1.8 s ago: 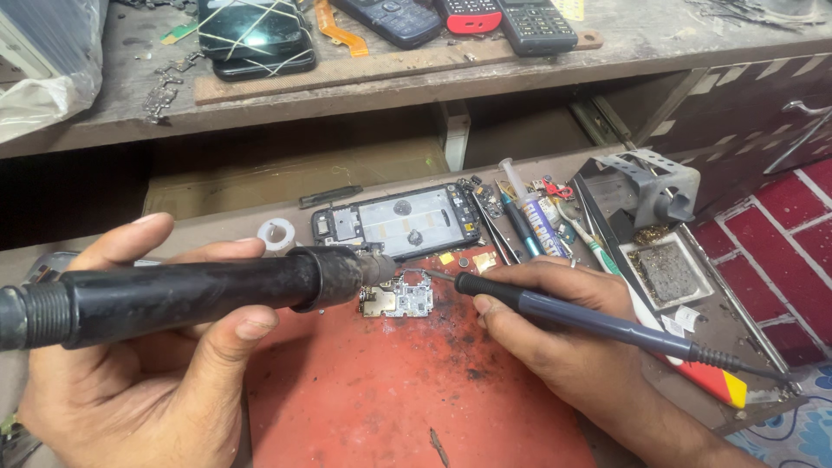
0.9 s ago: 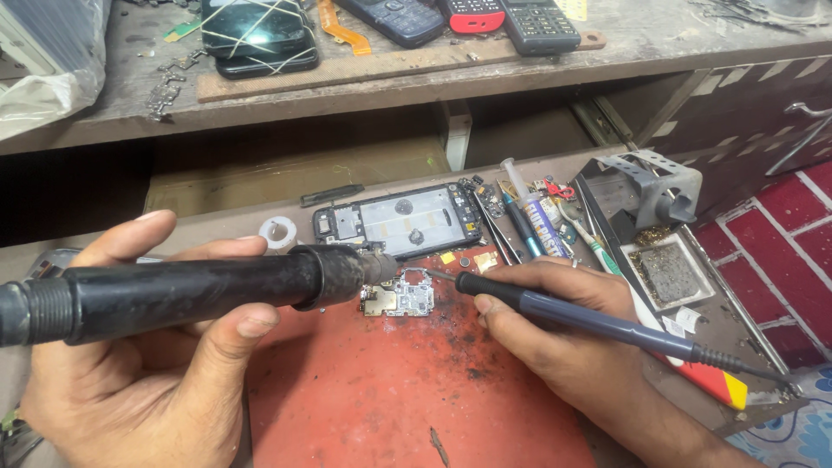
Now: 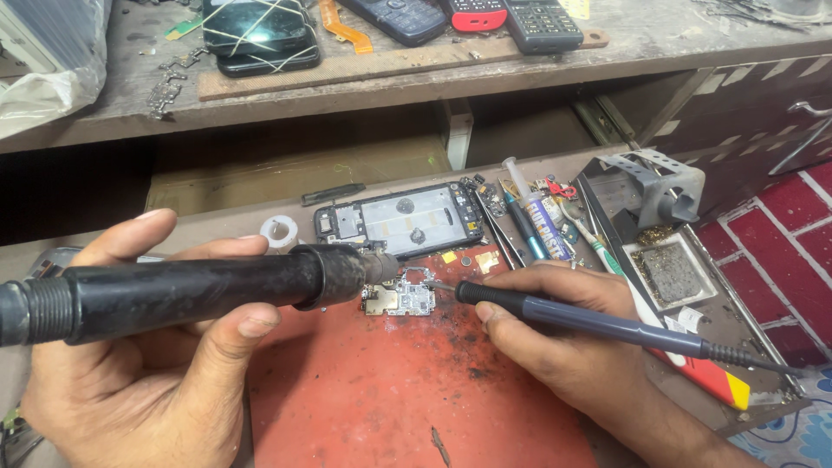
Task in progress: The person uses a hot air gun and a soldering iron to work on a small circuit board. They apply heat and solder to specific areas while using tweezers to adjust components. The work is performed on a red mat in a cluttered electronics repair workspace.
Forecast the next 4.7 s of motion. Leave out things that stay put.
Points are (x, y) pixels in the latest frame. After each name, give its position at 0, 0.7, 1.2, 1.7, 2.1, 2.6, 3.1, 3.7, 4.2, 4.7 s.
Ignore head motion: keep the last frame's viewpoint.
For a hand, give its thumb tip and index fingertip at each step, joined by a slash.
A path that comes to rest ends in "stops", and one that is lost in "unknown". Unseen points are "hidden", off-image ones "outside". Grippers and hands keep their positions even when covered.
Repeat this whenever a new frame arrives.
black hot air gun: (199, 289) (198, 289) (199, 288) (200, 288) (199, 289) (199, 290) (197, 289) (172, 288) stops
blue-gray soldering iron: (582, 321) (581, 322) (583, 322) (582, 321) (568, 322) (566, 322) stops
left hand: (270, 289)/(164, 214) (269, 288)/(163, 213) (270, 290)/(161, 212) (274, 288)/(164, 210) (272, 287)/(161, 209) (274, 287)/(159, 207) (270, 290)/(154, 209) (251, 282)/(134, 209) (241, 287)/(87, 192) (238, 285)/(73, 187)
right hand: (487, 312)/(485, 289) (488, 316)/(485, 292) (489, 311)/(487, 288) (488, 311)/(485, 288) (476, 314)/(470, 286) stops

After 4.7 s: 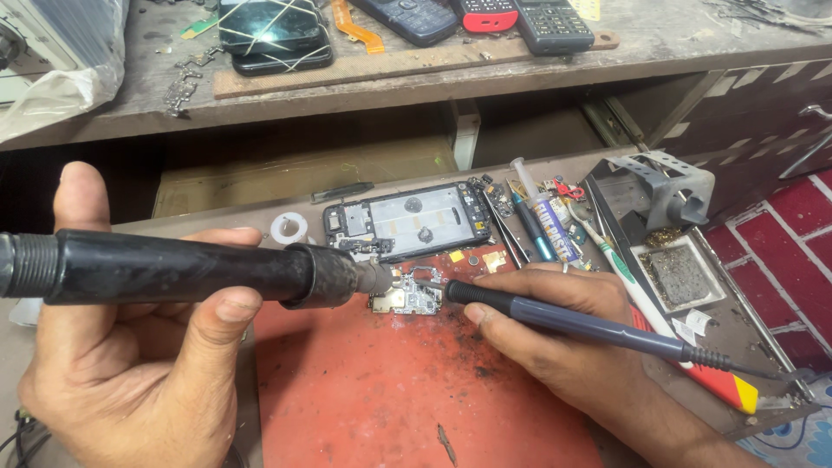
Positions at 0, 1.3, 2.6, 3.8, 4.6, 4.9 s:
left hand: (249, 274)/(90, 174) (253, 276)/(89, 176) (248, 277)/(88, 173) (251, 276)/(92, 176) (263, 274)/(108, 169) (268, 277)/(118, 178)

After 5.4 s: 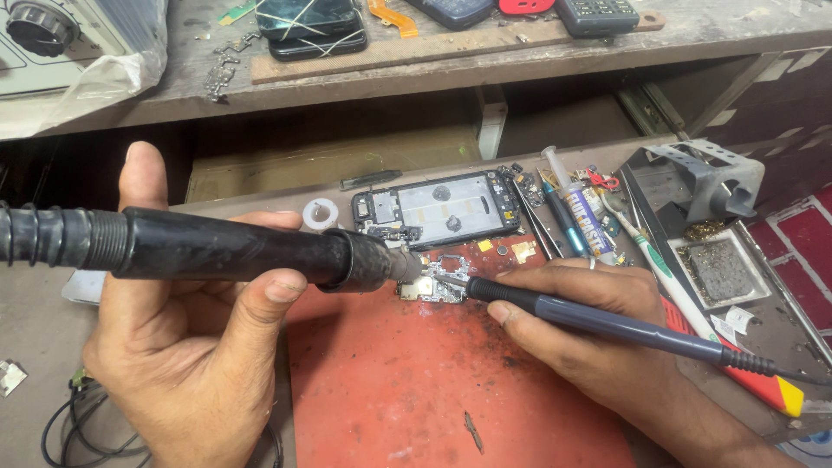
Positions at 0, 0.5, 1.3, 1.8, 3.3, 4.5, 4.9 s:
left hand: (299, 261)/(163, 160) (300, 264)/(157, 157) (302, 262)/(152, 153) (296, 260)/(151, 155) (296, 259)/(145, 152) stops
right hand: (502, 310)/(500, 281) (503, 304)/(500, 273) (498, 302)/(494, 271) (499, 300)/(497, 267) stops

